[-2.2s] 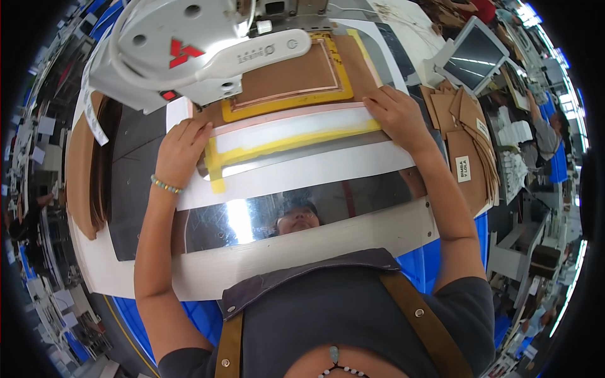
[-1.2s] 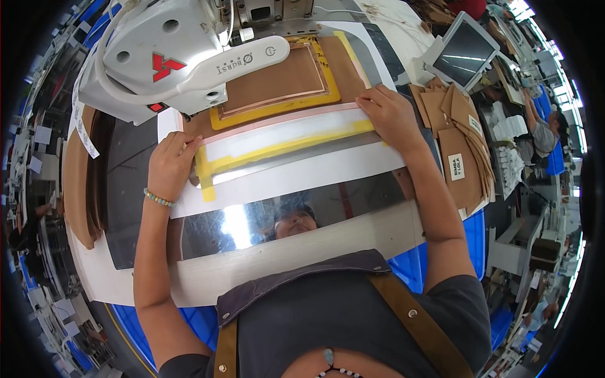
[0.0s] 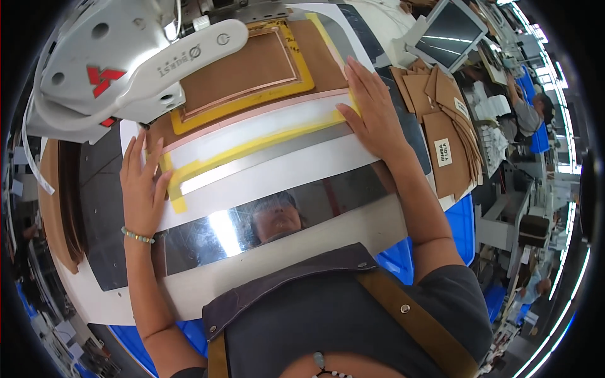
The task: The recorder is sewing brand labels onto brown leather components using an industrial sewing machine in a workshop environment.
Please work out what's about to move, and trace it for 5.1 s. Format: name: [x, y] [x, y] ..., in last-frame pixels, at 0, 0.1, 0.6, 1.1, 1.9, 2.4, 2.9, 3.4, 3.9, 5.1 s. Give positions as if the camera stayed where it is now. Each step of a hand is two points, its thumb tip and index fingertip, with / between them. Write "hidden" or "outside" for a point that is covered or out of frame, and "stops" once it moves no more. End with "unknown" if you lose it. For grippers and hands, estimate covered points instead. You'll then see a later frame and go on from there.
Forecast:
large brown leather panel: [241, 80] [260, 77] [260, 77] [260, 77] [260, 77] [260, 77] [260, 77] [260, 77] [260, 77] [253, 99]
brown leather pocket with brand label: [455, 100] [455, 100] [455, 100] [452, 98] [226, 80] [222, 85] [224, 84] [227, 83] [240, 74] [233, 97]
yellow-taped sewing template: [257, 130] [257, 130] [257, 130] [257, 130] [257, 130] [257, 130] [257, 130] [257, 130] [257, 130] [258, 158]
right hand: [339, 109]/[343, 77] [339, 112]/[345, 80] [329, 114]/[336, 86] [462, 100]/[464, 103] [233, 67]/[224, 70] [228, 72]/[215, 75] [227, 75]/[218, 76] [214, 102]/[194, 112] [216, 102]/[200, 111] [217, 97]/[201, 99]

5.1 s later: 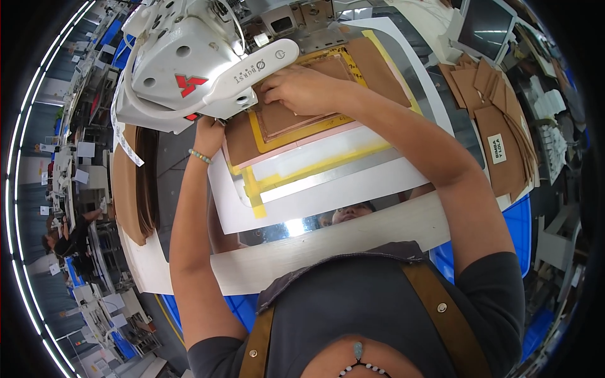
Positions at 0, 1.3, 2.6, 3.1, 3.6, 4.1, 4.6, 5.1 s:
large brown leather panel: [312, 99] [309, 124] [281, 132] [258, 142] [232, 152] [217, 162] [220, 162] [222, 160]
brown leather pocket with brand label: [298, 99] [315, 122] [294, 127] [269, 133] [246, 144] [234, 151] stops
yellow-taped sewing template: [321, 151] [332, 180] [312, 182] [290, 190] [269, 197] [257, 203] stops
left hand: [223, 117]/[225, 111] [288, 146]/[290, 122] [292, 144]/[291, 120] [284, 142]/[286, 121] [268, 144]/[270, 124] [242, 158]/[247, 136] [262, 181]/[267, 157] [261, 181]/[270, 156]
right hand: [282, 99]/[268, 101] [366, 107]/[349, 92] [332, 116]/[308, 98] [308, 123]/[294, 106] [293, 131]/[280, 114] [317, 143]/[299, 131] [297, 151]/[273, 143] [300, 154]/[280, 149]

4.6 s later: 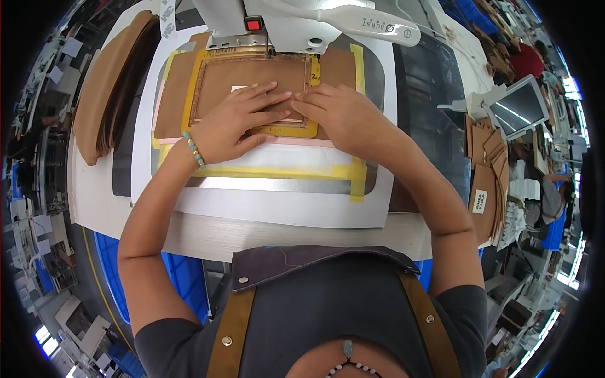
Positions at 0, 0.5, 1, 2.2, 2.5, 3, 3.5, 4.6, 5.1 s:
large brown leather panel: [253, 93] [255, 93] [257, 85] [268, 54] [260, 58] [272, 56] [335, 65] [109, 169] [136, 256]
brown leather pocket with brand label: [251, 90] [253, 90] [255, 82] [261, 49] [256, 53] [268, 53] [337, 58] [105, 169] [142, 263]
yellow-taped sewing template: [260, 157] [261, 157] [260, 146] [270, 95] [264, 101] [269, 100] [341, 107] [358, 108] [358, 108]
left hand: [267, 137]/[285, 114] [268, 137]/[290, 114] [273, 125]/[291, 106] [225, 61]/[228, 55] [179, 68]/[177, 54] [191, 68]/[194, 50] [255, 59]/[245, 58] [53, 217]/[54, 207] [142, 308]/[132, 297]
right hand: [320, 122]/[300, 103] [322, 127]/[304, 112] [357, 108]/[340, 89] [366, 99]/[355, 88] [341, 118]/[328, 108] [361, 125]/[350, 114] [333, 113]/[329, 108] [371, 76]/[365, 79] [361, 73]/[355, 71]

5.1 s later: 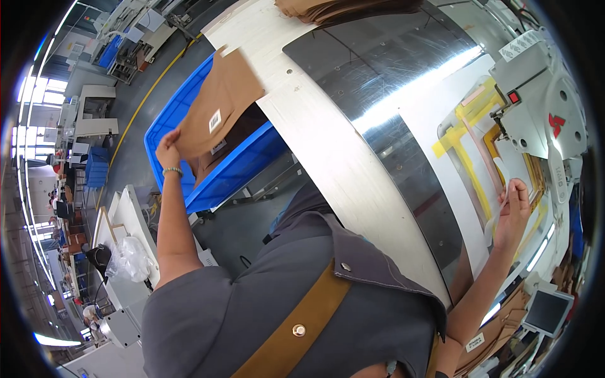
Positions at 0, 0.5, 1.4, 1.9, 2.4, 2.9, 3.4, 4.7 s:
large brown leather panel: [217, 109] [223, 130] hidden hidden hidden hidden hidden hidden
brown leather pocket with brand label: [215, 118] [216, 138] hidden hidden hidden hidden hidden hidden
small white strip: [500, 173] [511, 188] [499, 153] [505, 159] hidden hidden hidden hidden
left hand: [172, 145]/[176, 130] [206, 122]/[200, 119] [461, 165]/[475, 138] [464, 163]/[477, 137] [462, 159]/[472, 133] [464, 156]/[473, 133] [463, 155]/[476, 135] outside
right hand: [512, 185]/[510, 180] [520, 201]/[519, 189] [501, 161]/[502, 158] [519, 166]/[520, 164] [516, 210]/[515, 210] [514, 217]/[509, 214] [519, 177]/[513, 175] [531, 216]/[527, 208]

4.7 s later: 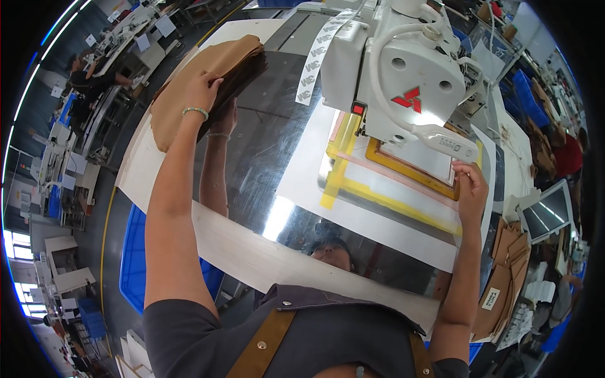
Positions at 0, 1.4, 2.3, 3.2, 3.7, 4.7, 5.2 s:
large brown leather panel: [197, 85] [304, 134] [432, 163] [416, 160] [423, 156] [433, 168] [433, 168]
brown leather pocket with brand label: hidden hidden hidden hidden hidden [524, 286] [550, 274]
stack of labelled brown leather pockets: [510, 269] [510, 269] [510, 269] [510, 269] [510, 269] [516, 287] [544, 274]
left hand: [220, 80]/[216, 76] [217, 159]/[224, 149] [328, 158]/[349, 152] [337, 174]/[347, 151] [332, 169]/[342, 148] [324, 160]/[337, 143] [320, 158]/[333, 142]
right hand: [464, 173]/[455, 170] [363, 185]/[363, 186] [464, 219]/[465, 211] [457, 230]/[468, 208] [456, 230]/[465, 209] [503, 297]/[519, 289] [534, 290]/[550, 277]

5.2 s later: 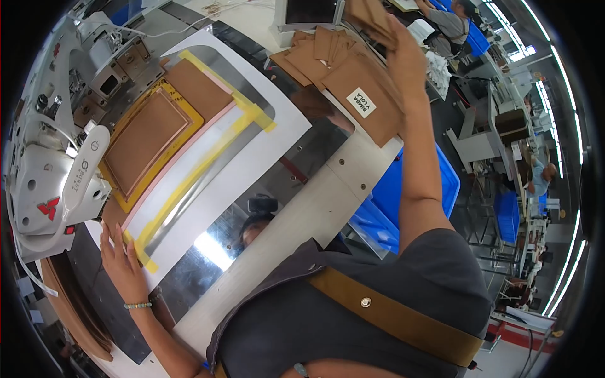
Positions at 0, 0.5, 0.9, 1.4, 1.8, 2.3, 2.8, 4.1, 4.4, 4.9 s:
brown leather pocket with brand label: [372, 17] [319, 57] [319, 57] [309, 65] [281, 74] [143, 148] [148, 150] [148, 144] [148, 140] [148, 139]
stack of labelled brown leather pockets: [373, 26] [331, 66] [320, 62] [310, 66] stops
left hand: [126, 243]/[116, 224] [125, 241]/[115, 221] [125, 242]/[114, 221] [120, 239]/[109, 221] [115, 245]/[106, 228] [117, 213]/[111, 199] [113, 186]/[112, 166] [112, 181]/[112, 165] [103, 174]/[103, 160] [112, 173]/[107, 156]
right hand: [389, 45]/[387, 19] [354, 80]/[366, 55] [364, 67]/[381, 49] [328, 58]/[328, 52] [255, 44]/[241, 40] [141, 138]/[135, 142] [141, 140]/[139, 143] [143, 167]/[133, 183] [138, 167]/[129, 184] [139, 169]/[131, 181]

